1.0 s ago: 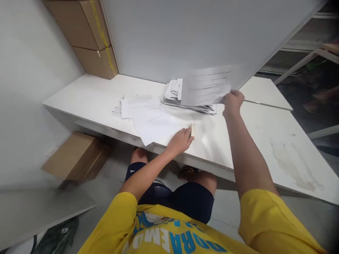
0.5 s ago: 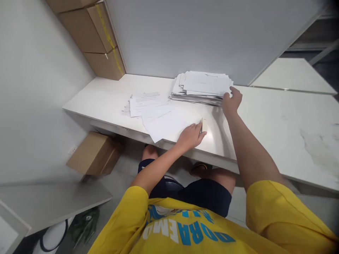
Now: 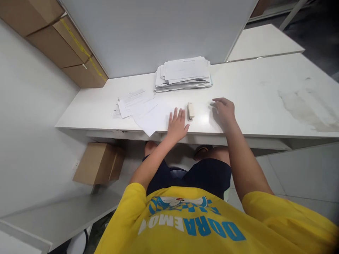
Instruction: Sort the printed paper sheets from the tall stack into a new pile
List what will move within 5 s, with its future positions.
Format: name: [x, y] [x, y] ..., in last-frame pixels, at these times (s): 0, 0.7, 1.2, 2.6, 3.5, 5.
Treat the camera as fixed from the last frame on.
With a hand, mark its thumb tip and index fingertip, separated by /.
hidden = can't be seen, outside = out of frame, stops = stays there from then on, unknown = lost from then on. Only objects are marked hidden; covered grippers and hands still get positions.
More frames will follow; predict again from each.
left hand: [189, 123]/[185, 111] [146, 118]/[140, 112] [147, 114]/[138, 107] [142, 105]/[139, 108] [140, 104]/[140, 108] [124, 117]/[118, 110]

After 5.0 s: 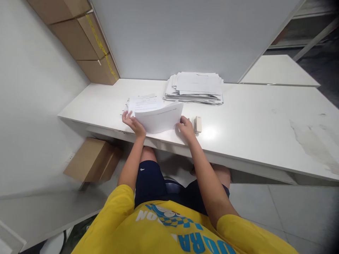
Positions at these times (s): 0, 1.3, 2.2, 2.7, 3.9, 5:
mostly blank white paper set: [158, 119] [165, 121] [161, 120] [200, 155] [207, 139] [207, 140]
left hand: [129, 119]/[125, 110] [131, 117]/[138, 122] [132, 116]/[139, 120] [145, 115]/[150, 118] [197, 133]/[204, 126] [198, 134]/[201, 126]
right hand: [179, 125]/[176, 122] [180, 125]/[182, 117] [179, 124]/[178, 120] [219, 160]/[221, 152] [227, 143]/[227, 137] [226, 144]/[226, 137]

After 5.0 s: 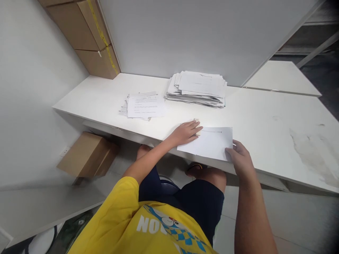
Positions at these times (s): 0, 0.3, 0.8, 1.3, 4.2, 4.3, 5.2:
mostly blank white paper set: [206, 143] [207, 142] [207, 143] [204, 136] [202, 83] stops
left hand: [198, 136]/[201, 128] [199, 138]/[207, 126] [199, 137]/[204, 128] [196, 133]/[201, 124] [202, 138]/[204, 126] [202, 139]/[204, 125] [145, 122]/[139, 115]
right hand: [225, 148]/[225, 141] [225, 148]/[225, 141] [225, 148]/[225, 141] [224, 145]/[223, 137] [232, 110]/[237, 108] [226, 118]/[229, 116] [220, 125]/[222, 123]

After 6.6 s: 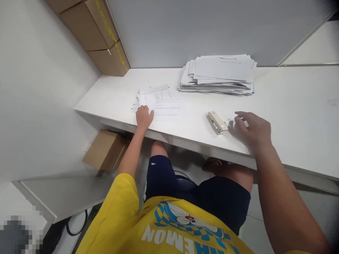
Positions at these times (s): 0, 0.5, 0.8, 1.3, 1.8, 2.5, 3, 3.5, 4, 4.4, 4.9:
paper set with printed text lines: [162, 108] [162, 108] [161, 109] [158, 104] [159, 100] [195, 108] [204, 122] [211, 118] [213, 117] [216, 119] [209, 126]
paper sheet with printed table: [160, 95] [161, 95] [161, 96] [157, 93] [160, 89] hidden hidden [216, 91] [217, 89] [209, 92] [205, 98]
left hand: [152, 111]/[149, 111] [152, 111]/[149, 111] [150, 111]/[149, 110] [147, 108]/[138, 102] [146, 99]/[145, 103] [171, 115]/[168, 114] [170, 111]/[169, 117] [182, 114]/[178, 115] [180, 113]/[180, 114] [178, 111]/[179, 112] [181, 106]/[179, 110]
right hand: [237, 120]/[235, 114] [212, 132]/[213, 122] [210, 133]/[213, 121] [212, 128]/[212, 116] [212, 126]/[211, 115] [212, 126]/[211, 115] [223, 134]/[217, 121] [236, 130]/[237, 123] [239, 129]/[236, 128] [244, 131]/[240, 130] [238, 131]/[234, 131]

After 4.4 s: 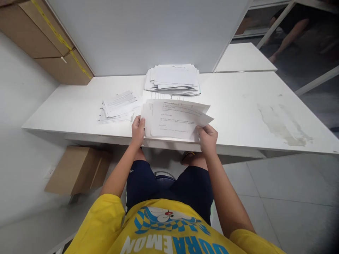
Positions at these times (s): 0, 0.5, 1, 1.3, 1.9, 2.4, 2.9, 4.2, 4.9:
paper set with printed text lines: [176, 121] [173, 127] [173, 127] [173, 126] [173, 127] [173, 128] [171, 134] [170, 131] [176, 123]
paper sheet with printed table: [167, 98] [164, 104] [165, 102] [165, 102] [162, 101] [116, 104] [122, 111] stops
left hand: [143, 117]/[146, 118] [145, 113]/[145, 117] [146, 112]/[145, 116] [145, 110]/[145, 115] [142, 109]/[143, 114] [99, 104]/[96, 104] [157, 153]/[153, 150] [149, 130]/[146, 127] [151, 122]/[150, 120]
right hand: [198, 127]/[196, 126] [194, 128]/[192, 128] [194, 128]/[192, 128] [193, 128]/[192, 129] [194, 128]/[192, 130] [194, 128]/[193, 130] [193, 130]/[190, 130] [194, 130]/[197, 133] [197, 124]/[196, 120]

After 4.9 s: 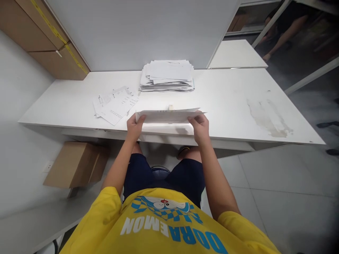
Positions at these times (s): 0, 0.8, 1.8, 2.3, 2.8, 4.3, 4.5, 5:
paper set with printed text lines: [169, 116] [171, 112] [177, 135] [187, 128] [190, 123] [171, 70] [170, 71] [169, 73]
small cream stapler: [170, 108] [170, 108] [170, 108] [170, 111] [172, 111] [171, 115] stops
left hand: [144, 115]/[144, 114] [149, 117]/[149, 113] [141, 108]/[148, 112] [176, 119]/[178, 108] [176, 120]/[178, 109] [175, 123]/[175, 108] stops
right hand: [188, 117]/[188, 113] [184, 122]/[186, 116] [196, 146]/[193, 140] [205, 141]/[203, 135] [209, 132]/[207, 125] [179, 69]/[183, 63] [177, 75]/[184, 70] [178, 82]/[185, 75]

